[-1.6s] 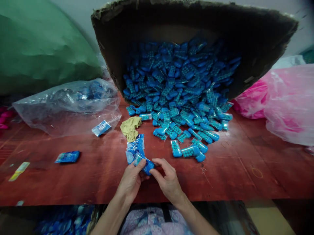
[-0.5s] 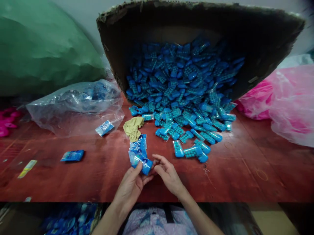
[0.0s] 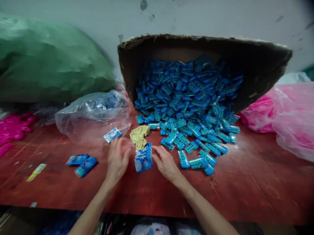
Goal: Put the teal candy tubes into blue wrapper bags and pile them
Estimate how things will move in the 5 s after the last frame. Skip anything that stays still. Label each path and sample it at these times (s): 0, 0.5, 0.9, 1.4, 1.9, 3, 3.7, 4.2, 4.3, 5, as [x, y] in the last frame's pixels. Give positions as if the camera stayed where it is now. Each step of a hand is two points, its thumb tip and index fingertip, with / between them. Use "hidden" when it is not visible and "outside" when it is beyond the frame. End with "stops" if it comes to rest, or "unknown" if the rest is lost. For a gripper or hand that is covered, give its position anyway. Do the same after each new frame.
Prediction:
blue wrapper bag: hidden hidden hidden [141, 173] [140, 173] [148, 173] [145, 170] stops
teal candy tube: [184, 159] [184, 159] [184, 159] [184, 159] [184, 159] [184, 159] [171, 161] [163, 175] stops
right hand: [152, 157]/[149, 149] [143, 170]/[142, 158] [131, 145]/[131, 134] [149, 171]/[145, 166] [152, 175]/[146, 169] [155, 166]/[156, 175] [172, 168]/[168, 159] [165, 182]/[160, 171] [165, 183]/[160, 171] [164, 183]/[157, 174]

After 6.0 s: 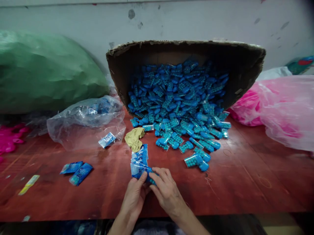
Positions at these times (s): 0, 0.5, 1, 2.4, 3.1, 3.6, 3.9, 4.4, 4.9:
blue wrapper bag: [143, 174] [145, 172] [149, 176] [150, 175] [153, 177] [152, 173] [150, 173] [151, 170] [156, 166]
teal candy tube: [152, 178] [153, 176] [153, 181] [153, 178] [155, 181] [154, 177] [152, 178] [152, 173] [157, 169]
left hand: [147, 171]/[148, 171] [146, 170]/[148, 171] [150, 174]/[155, 171] [150, 173]/[150, 169] [152, 177]/[153, 172] [152, 175]/[152, 170] [150, 169]/[150, 169] [141, 161]/[147, 165] [135, 137]/[135, 135]
right hand: [155, 184]/[148, 174] [156, 181]/[154, 174] [154, 195]/[154, 164] [156, 186]/[157, 166] [157, 192]/[157, 165] [157, 186]/[157, 162] [154, 185]/[155, 165] [155, 179]/[155, 165] [161, 175]/[160, 165]

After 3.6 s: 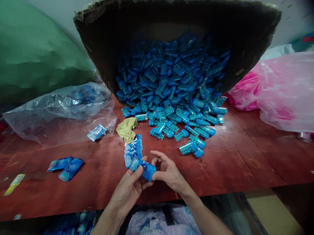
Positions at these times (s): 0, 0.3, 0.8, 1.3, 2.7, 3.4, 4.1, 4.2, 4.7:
blue wrapper bag: [143, 168] [140, 168] [142, 164] [147, 159] [141, 173] [137, 172] [77, 178] [67, 179] [67, 179]
teal candy tube: [146, 170] [144, 171] [145, 166] [149, 161] [143, 173] [140, 172] hidden hidden hidden
left hand: [144, 167]/[145, 161] [143, 162]/[143, 161] [132, 154]/[139, 157] [125, 128]/[126, 126] [149, 173]/[150, 169] [145, 172]/[147, 167] unknown
right hand: [150, 178]/[150, 153] [146, 177]/[148, 157] [148, 171]/[148, 156] [154, 166]/[153, 156] [148, 185]/[148, 158] [148, 177]/[144, 164] [135, 164]/[133, 153] [134, 164]/[131, 150] [125, 138]/[121, 127]

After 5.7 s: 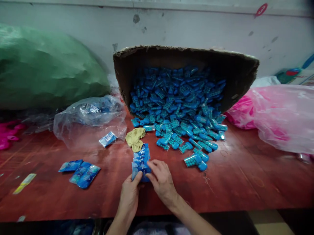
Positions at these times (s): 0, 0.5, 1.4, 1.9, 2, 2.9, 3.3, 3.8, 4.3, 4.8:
blue wrapper bag: [141, 176] [142, 172] [141, 178] [142, 177] [141, 176] [142, 179] [144, 180] [149, 180] [147, 183] [149, 184]
teal candy tube: [192, 161] [192, 161] [170, 168] [164, 173] [160, 179] [154, 180] [152, 180] [151, 182] [149, 187] [151, 187]
left hand: [143, 171]/[143, 171] [146, 167]/[144, 167] [141, 178]/[142, 182] [142, 176]/[142, 180] [142, 176]/[142, 180] [143, 177]/[144, 178] [145, 175]/[145, 175] [146, 176]/[147, 175] [146, 178]/[150, 176] [151, 185]/[155, 181]
right hand: [148, 173]/[145, 167] [150, 169]/[149, 176] [171, 164]/[171, 158] [163, 170]/[162, 171] [161, 174]/[159, 170] [156, 182]/[151, 177] [154, 181]/[152, 175] [152, 189]/[152, 175] [147, 204]/[150, 171] [150, 207]/[149, 173]

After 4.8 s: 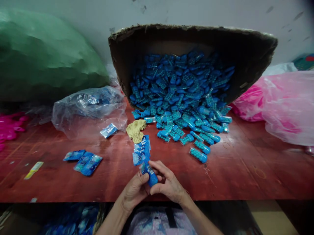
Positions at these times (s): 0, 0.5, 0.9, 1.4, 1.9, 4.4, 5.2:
blue wrapper bag: [149, 174] [129, 166] [103, 166] stops
teal candy tube: [151, 176] [131, 167] hidden hidden hidden hidden hidden
blue wrapper bag: hidden [140, 158] [140, 158] [139, 149] [139, 148] [158, 140] [155, 138]
left hand: [150, 174]/[154, 171] [128, 164]/[133, 161] [120, 167]/[123, 162] [136, 149]/[134, 143] [134, 143]/[133, 136] unknown
right hand: [149, 194]/[148, 163] [150, 182]/[150, 159] [146, 160]/[143, 153] [143, 158]/[144, 152] [144, 153]/[144, 153] [162, 139]/[162, 144] [160, 137]/[160, 142]

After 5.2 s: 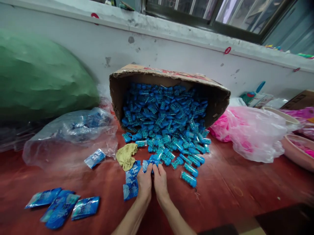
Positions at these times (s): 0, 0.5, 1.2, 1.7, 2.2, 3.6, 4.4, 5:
blue wrapper bag: [150, 166] [157, 168] [158, 175] [159, 174] [158, 173] [151, 179] [147, 180] [150, 179]
teal candy tube: hidden hidden hidden hidden hidden [164, 154] [162, 167] [168, 176]
left hand: [152, 163]/[152, 167] [158, 166]/[157, 167] [159, 171]/[157, 173] [161, 172]/[156, 174] [158, 170]/[155, 174] [152, 178]/[148, 182] [146, 177]/[145, 183] [150, 177]/[148, 181]
right hand: [154, 165]/[154, 171] [161, 166]/[160, 171] [161, 171]/[162, 178] [245, 143]/[204, 125] [177, 158]/[174, 154] [154, 159]/[155, 153] [163, 170]/[160, 162] [170, 183]/[168, 176]

